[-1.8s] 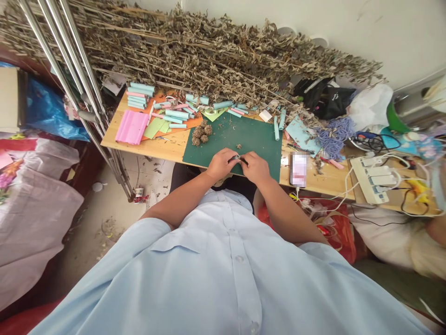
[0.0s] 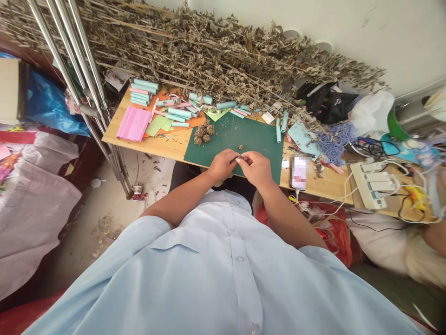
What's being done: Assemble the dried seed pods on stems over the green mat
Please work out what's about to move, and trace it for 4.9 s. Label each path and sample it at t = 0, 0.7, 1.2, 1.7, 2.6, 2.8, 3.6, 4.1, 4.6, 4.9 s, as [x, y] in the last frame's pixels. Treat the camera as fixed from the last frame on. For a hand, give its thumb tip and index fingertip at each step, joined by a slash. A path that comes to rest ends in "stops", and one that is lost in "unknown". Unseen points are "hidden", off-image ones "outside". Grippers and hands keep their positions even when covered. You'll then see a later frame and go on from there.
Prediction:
small brown dried plant clump: [240, 146] [240, 146] [240, 146] [240, 146] [240, 146] [240, 146] [240, 146] [241, 147] [242, 155] [240, 157]
right hand: [239, 159]/[240, 159] [242, 159]/[241, 158] [245, 158]/[241, 150] [248, 160]/[241, 154] [240, 161]/[240, 160] [242, 160]/[240, 157] [244, 157]/[241, 156] [240, 150]/[238, 149] [246, 154]/[242, 155] [243, 158]/[240, 159]

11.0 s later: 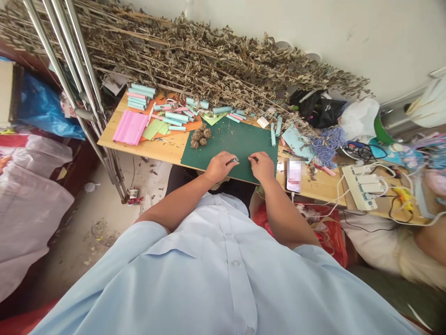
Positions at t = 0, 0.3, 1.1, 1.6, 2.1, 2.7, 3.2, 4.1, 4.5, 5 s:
thin pink stick: [253, 158] [253, 158] [245, 161] [240, 163] [244, 161] [242, 158] stops
right hand: [251, 158]/[249, 158] [250, 158]/[248, 159] [244, 159]/[241, 160] [238, 162]/[234, 162] [240, 159]/[241, 159] [238, 160]/[237, 154] [241, 162]/[238, 153] [239, 160]/[237, 159] [241, 160]/[237, 162] [241, 159]/[239, 158]

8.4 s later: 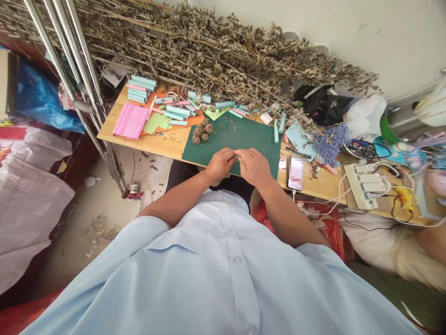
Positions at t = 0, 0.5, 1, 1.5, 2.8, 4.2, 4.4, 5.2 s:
right hand: [241, 159]/[233, 154] [250, 154]/[246, 151] [239, 165]/[237, 159] [245, 159]/[248, 150] [246, 153]/[248, 152] [243, 160]/[237, 154] [243, 160]/[237, 155] [239, 154]/[244, 146]

